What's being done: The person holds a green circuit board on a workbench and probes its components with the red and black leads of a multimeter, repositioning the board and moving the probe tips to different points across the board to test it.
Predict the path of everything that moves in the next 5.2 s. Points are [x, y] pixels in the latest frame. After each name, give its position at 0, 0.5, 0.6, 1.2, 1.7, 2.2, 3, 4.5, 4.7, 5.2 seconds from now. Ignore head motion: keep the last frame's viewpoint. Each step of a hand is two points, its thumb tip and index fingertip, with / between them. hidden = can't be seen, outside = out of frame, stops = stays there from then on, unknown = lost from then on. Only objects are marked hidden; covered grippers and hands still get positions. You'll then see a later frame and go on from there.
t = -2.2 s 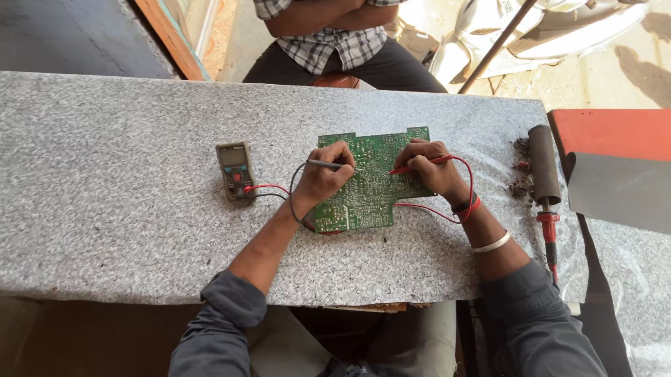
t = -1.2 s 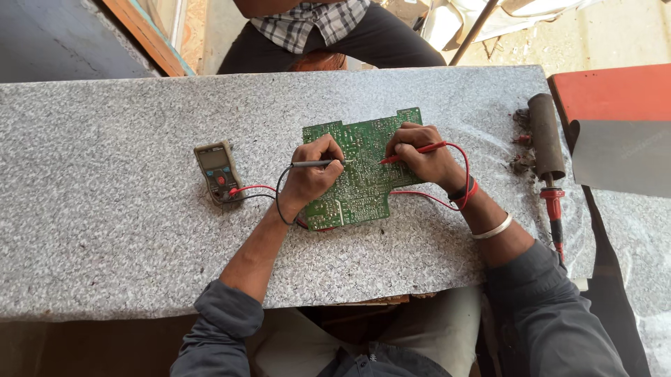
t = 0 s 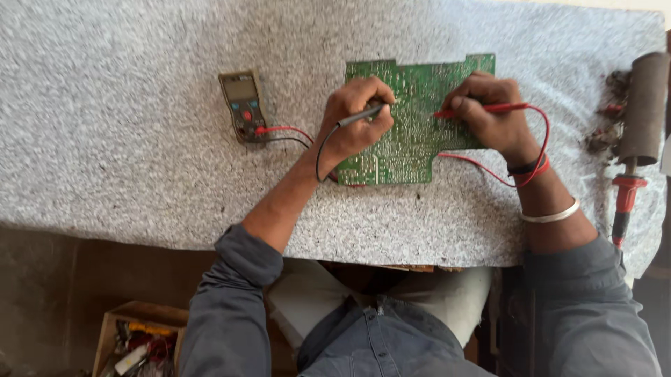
black multimeter probe: [364, 114] [340, 63] [339, 60] [320, 44] [314, 54] [303, 57] [278, 69] [279, 84] [260, 82] [253, 118]
red multimeter probe: [479, 110] [456, 56] [448, 48] [423, 33] [412, 43] [399, 47] [384, 54] [369, 95] [356, 92] [359, 135]
left hand: [391, 107]/[384, 106] [363, 54]/[363, 54] [361, 51]/[362, 50] [345, 32]/[341, 31] [336, 45]/[335, 41] [324, 47]/[323, 43] [298, 60]/[296, 55] [298, 74]/[297, 71] [282, 70]/[282, 66] [279, 109]/[277, 104]
right hand: [459, 103]/[450, 107] [433, 53]/[442, 49] [430, 50]/[438, 47] [410, 37]/[413, 32] [400, 48]/[401, 39] [386, 51]/[388, 43] [372, 52]/[370, 48] [348, 97]/[346, 89] [336, 97]/[330, 89] [333, 137]/[330, 126]

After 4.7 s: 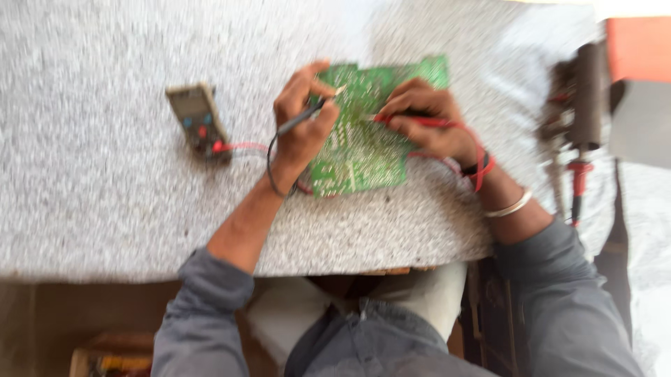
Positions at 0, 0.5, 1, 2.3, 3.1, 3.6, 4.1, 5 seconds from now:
black multimeter probe: [305, 115] [309, 157] [323, 184] [324, 203] [310, 209] [286, 214] [263, 197] [232, 220]
red multimeter probe: [414, 121] [431, 170] [447, 197] [448, 218] [443, 225] [436, 210] [413, 174] [442, 203]
left hand: [329, 101]/[328, 96] [337, 146]/[335, 141] [350, 173]/[348, 167] [354, 190]/[354, 183] [340, 194]/[340, 190] [315, 197]/[312, 195] [284, 183]/[283, 186] [262, 211]/[262, 207]
right hand: [393, 127]/[384, 119] [404, 174]/[396, 161] [418, 204]/[409, 188] [421, 223]/[414, 207] [410, 228]/[405, 214] [412, 208]/[405, 199] [434, 157]/[421, 172] [445, 199]/[411, 192]

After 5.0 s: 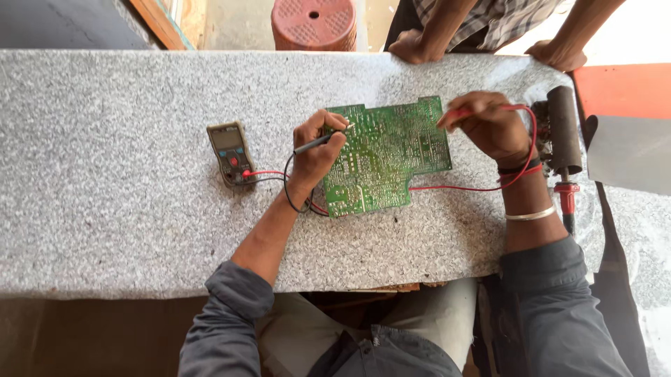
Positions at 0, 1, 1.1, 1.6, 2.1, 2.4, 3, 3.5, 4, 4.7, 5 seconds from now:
green circuit board: [384, 156] [373, 154] [373, 157] [373, 163] [376, 172] [376, 172] [366, 178] [360, 165] [366, 154] stops
black multimeter probe: [319, 141] [298, 138] [297, 141] [296, 145] [305, 145] [306, 143] [297, 149] [297, 139] [305, 134] stops
red multimeter probe: [474, 111] [448, 122] [450, 123] [460, 118] [450, 115] [450, 114] [503, 99] [448, 119] [440, 128] [448, 122] [434, 123]
left hand: [341, 133]/[341, 132] [322, 124]/[326, 129] [322, 127]/[326, 131] [320, 132]/[325, 133] [332, 140]/[336, 145] [331, 141]/[336, 144] [320, 147]/[324, 150] [318, 137]/[322, 144] [327, 131]/[331, 137] stops
right hand: [477, 104]/[450, 111] [429, 102]/[424, 93] [430, 102]/[425, 95] [450, 94]/[427, 87] [446, 94]/[415, 105] [444, 90]/[413, 101] [510, 76]/[476, 60] [448, 100]/[420, 120] [419, 120]/[415, 124] [427, 116]/[419, 119] [414, 118]/[408, 120]

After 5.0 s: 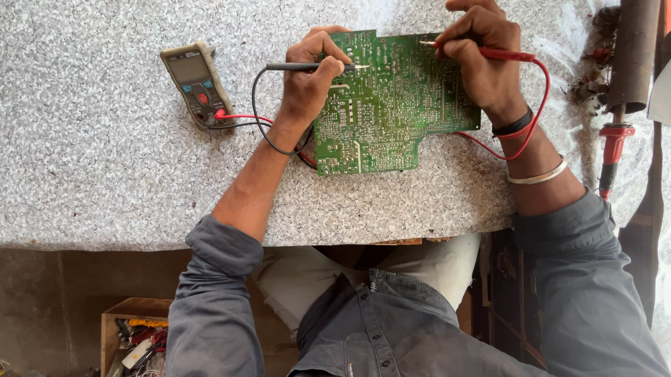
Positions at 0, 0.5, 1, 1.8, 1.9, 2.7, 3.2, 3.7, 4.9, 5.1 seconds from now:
black multimeter probe: [308, 67] [308, 66] [307, 67] [305, 69] [304, 70] [282, 71] [284, 72] [283, 74] [288, 71] [289, 70]
red multimeter probe: [482, 51] [478, 51] [478, 51] [467, 55] [470, 53] [451, 63] [453, 63] [456, 59] stops
left hand: [336, 64]/[342, 70] [337, 62]/[343, 69] [335, 63]/[339, 70] [331, 66]/[338, 73] [329, 67]/[336, 75] [306, 70]/[318, 66] [308, 71]/[319, 66] [311, 72]/[319, 70] [317, 65]/[324, 72] [315, 66]/[321, 73]
right hand: [456, 43]/[446, 46] [451, 41]/[443, 48] [449, 41]/[440, 50] [442, 38]/[438, 46] [442, 38]/[437, 45] [415, 54]/[410, 45] [414, 67]/[413, 61] [419, 59]/[415, 56] [416, 54]/[416, 49] [415, 57]/[413, 50]

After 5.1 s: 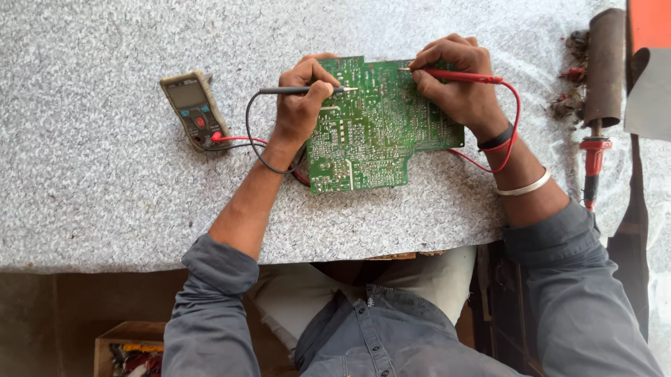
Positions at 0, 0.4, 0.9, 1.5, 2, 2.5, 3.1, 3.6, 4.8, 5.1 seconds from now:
black multimeter probe: [301, 90] [298, 83] [299, 77] [302, 74] [303, 74] [304, 75] [304, 75] [306, 73] [309, 59] [303, 58]
red multimeter probe: [454, 75] [451, 71] [441, 76] [443, 73] [445, 75] [447, 76] [443, 78] [443, 73] [457, 60] [450, 59]
left hand: [326, 86]/[330, 92] [322, 78]/[327, 85] [324, 70]/[331, 75] [326, 68]/[331, 75] [329, 71]/[333, 76] [329, 72]/[334, 77] [328, 70]/[333, 78] [329, 68]/[334, 74] [337, 54]/[339, 59] [332, 54]/[335, 60]
right hand: [419, 76]/[418, 70] [418, 70]/[414, 64] [404, 77]/[405, 74] [406, 76]/[406, 72] [411, 77]/[407, 73] [412, 80]/[409, 77] [411, 82]/[409, 78] [409, 74]/[411, 70] [419, 61]/[416, 56] [413, 59]/[410, 54]

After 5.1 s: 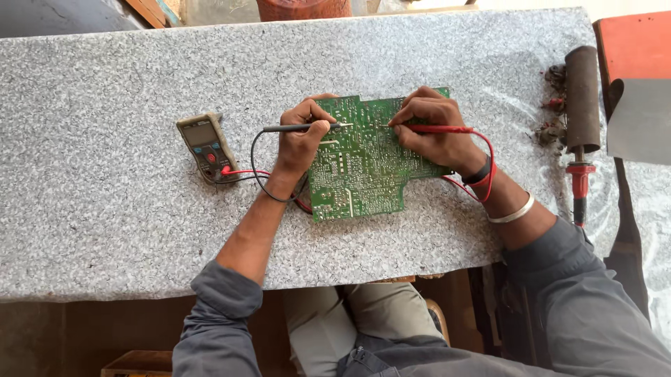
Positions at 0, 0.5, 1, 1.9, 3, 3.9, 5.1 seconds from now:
black multimeter probe: [300, 127] [303, 130] [310, 124] [316, 119] [330, 111] [327, 112] [328, 116]
red multimeter probe: [432, 129] [432, 132] [428, 124] [440, 113] [448, 105] [444, 104] [443, 106]
left hand: [326, 122]/[329, 127] [337, 119]/[338, 124] [335, 122]/[332, 125] [342, 115]/[341, 118] [355, 109]/[352, 112] [353, 106]/[351, 112] [352, 111]/[350, 113]
right hand: [398, 129]/[395, 125] [398, 134]/[397, 130] [396, 126]/[395, 120] [409, 106]/[408, 102] [423, 106]/[420, 106] [418, 104]/[416, 105] [418, 107]/[414, 108]

